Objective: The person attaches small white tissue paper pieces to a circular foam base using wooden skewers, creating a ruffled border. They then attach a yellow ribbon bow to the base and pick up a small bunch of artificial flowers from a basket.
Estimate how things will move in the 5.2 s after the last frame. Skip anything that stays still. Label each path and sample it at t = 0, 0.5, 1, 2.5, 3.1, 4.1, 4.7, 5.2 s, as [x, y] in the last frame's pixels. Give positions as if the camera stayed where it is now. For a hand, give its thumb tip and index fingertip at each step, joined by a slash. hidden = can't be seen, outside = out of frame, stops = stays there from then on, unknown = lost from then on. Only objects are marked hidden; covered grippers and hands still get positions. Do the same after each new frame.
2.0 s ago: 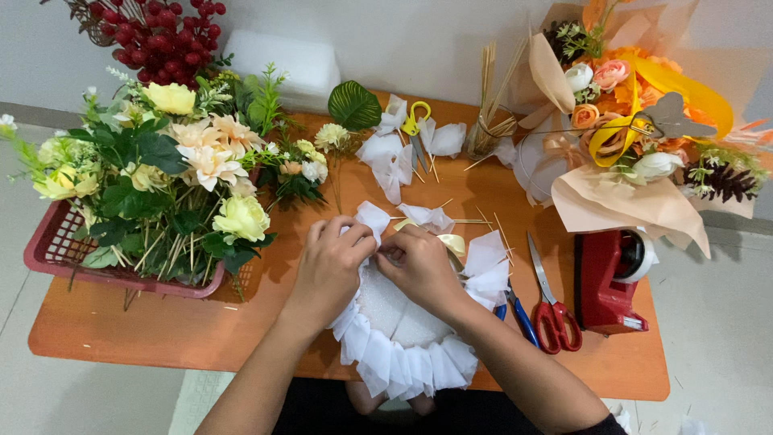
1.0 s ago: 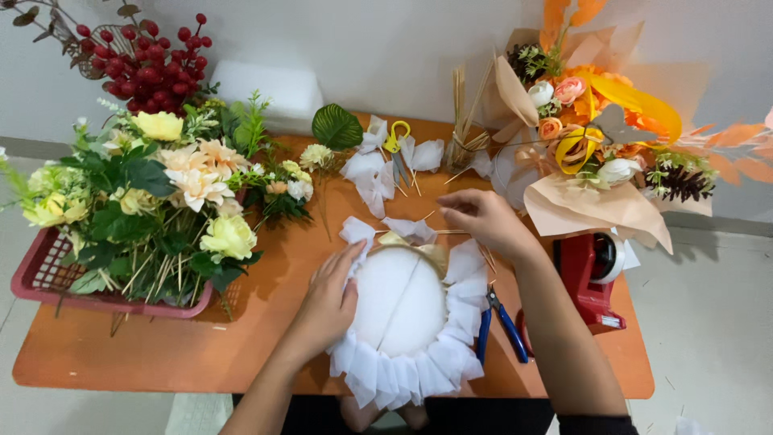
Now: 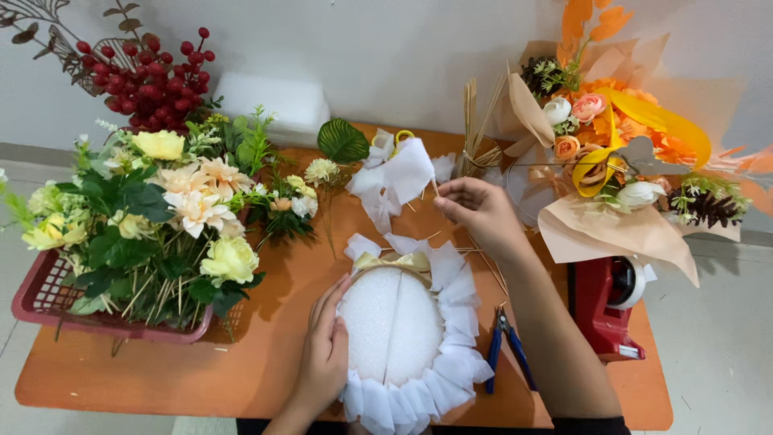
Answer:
round foam base with white ruffles and yellow bow: [391, 326] [386, 338] stops
white tissue piece on a skewer: [411, 168] [341, 234] [337, 244] [337, 254] [339, 256] [336, 260] stops
left hand: [338, 320]/[347, 281] [353, 279]/[344, 252] [340, 265]/[348, 264] [344, 270]/[342, 278] [342, 269]/[341, 280] [344, 273]/[343, 287] [333, 277]/[346, 289] [338, 278]/[346, 290]
right hand: [436, 204]/[436, 196] [373, 275]/[374, 262] [353, 284]/[353, 275] [354, 290]/[353, 284] stops

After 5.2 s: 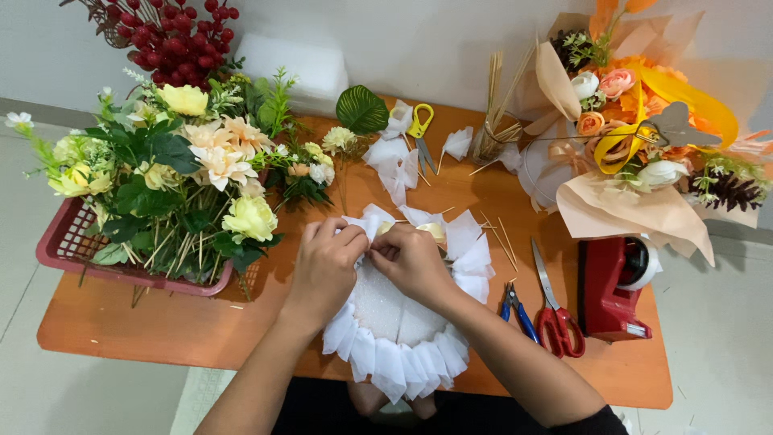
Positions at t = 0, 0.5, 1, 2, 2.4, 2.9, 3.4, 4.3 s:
round foam base with white ruffles and yellow bow: [397, 302] [399, 303] [406, 303] [404, 283] [405, 287] [403, 297] stops
white tissue piece on a skewer: [356, 225] [354, 227] [360, 262] hidden hidden hidden hidden hidden
white tissue piece on a skewer: [457, 144] [457, 144] [457, 144] [440, 138] [442, 147] [372, 200] [362, 213] [363, 215]
left hand: [357, 238]/[364, 251] [358, 245]/[366, 256] [366, 263]/[368, 253] [359, 267]/[374, 236] [367, 268]/[363, 244] [365, 250]/[354, 208] [361, 236]/[360, 217] [355, 239]/[365, 237]
right hand: [372, 254]/[374, 248] [374, 254]/[375, 250] [376, 270]/[376, 248] [437, 161]/[441, 168] [467, 170]/[464, 163] [385, 243]/[383, 233] [375, 248]/[370, 240] [377, 248]/[376, 244]

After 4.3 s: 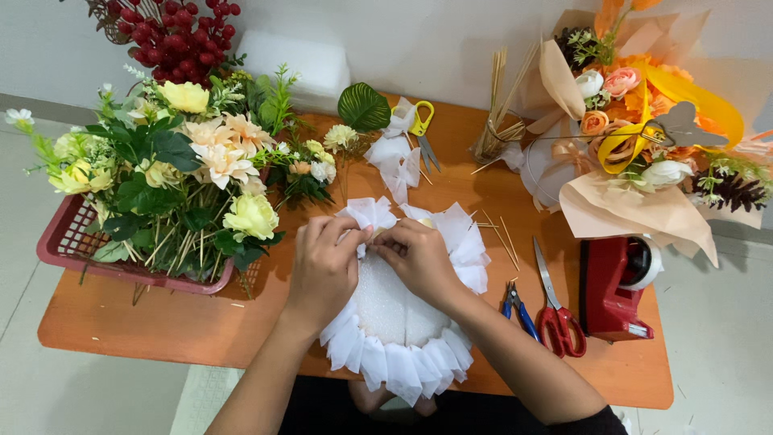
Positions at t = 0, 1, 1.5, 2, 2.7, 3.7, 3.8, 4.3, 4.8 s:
round foam base with white ruffles and yellow bow: [402, 300] [402, 303] [403, 303] [403, 304] [409, 296] [419, 294] [417, 294] [414, 296] [434, 300]
left hand: [357, 238]/[368, 237] [361, 245]/[369, 250] [363, 251]/[372, 255] [364, 256]/[372, 258] [361, 260]/[378, 232] [393, 243]/[395, 241] [387, 245]/[384, 248] [380, 242]/[388, 227] [365, 313]/[356, 297]
right hand: [379, 248]/[378, 244] [375, 251]/[374, 247] [375, 255]/[374, 250] [378, 255]/[376, 253] [447, 261]/[438, 230] [461, 258]/[449, 239] [445, 251]/[442, 232] [454, 255]/[440, 250] [430, 242]/[403, 234]

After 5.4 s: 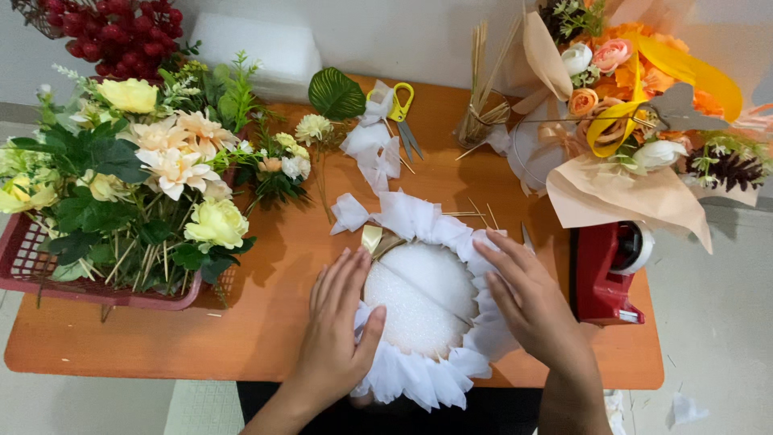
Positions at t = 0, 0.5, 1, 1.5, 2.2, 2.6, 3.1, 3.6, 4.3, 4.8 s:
round foam base with white ruffles and yellow bow: [419, 297] [421, 297] [420, 295] [414, 294] [417, 297] [418, 294] [429, 287] [436, 281] stops
small bunch of peach and white artificial flowers: [281, 173] [281, 173] [281, 173] [281, 173] [281, 173] [281, 173] [283, 178] [332, 188] [267, 164] [268, 168]
left hand: [379, 309]/[368, 255] [355, 316]/[350, 273] [451, 385]/[456, 346] [444, 367]/[451, 344] [303, 320]/[305, 291] [277, 218]/[243, 188] [274, 213]/[255, 191] [310, 216]/[312, 209] [257, 205]/[245, 187] [252, 217]/[250, 185]
right hand: [489, 277]/[475, 246] [504, 281]/[488, 260] [451, 301]/[462, 253] [450, 295]/[459, 246] [476, 288]/[492, 246] [468, 305]/[480, 253] [475, 281]/[467, 230] [486, 259]/[476, 222] [483, 261]/[475, 234] [485, 257]/[476, 231]

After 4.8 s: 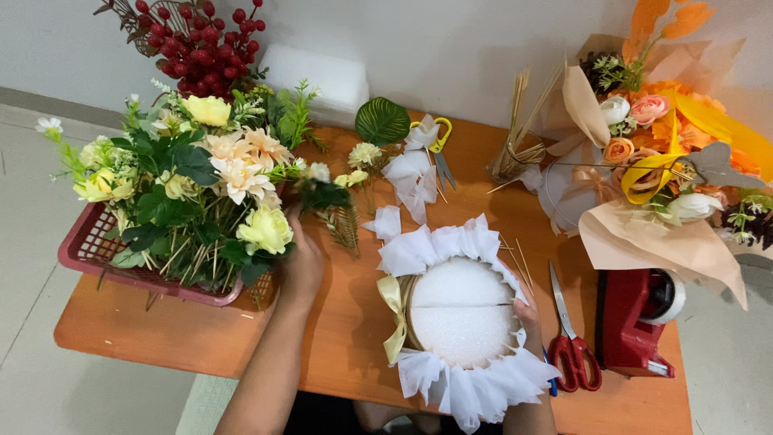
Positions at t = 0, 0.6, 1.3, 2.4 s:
small bunch of peach and white artificial flowers: [316, 187] [329, 193] [335, 187] [326, 208]
left hand: [296, 231]/[299, 202] [311, 241]/[308, 214] [325, 233]/[318, 202] [247, 306]/[241, 294]
right hand: [509, 294]/[501, 267] [513, 294]/[506, 269] [519, 294]/[512, 270] [525, 292]/[513, 262]

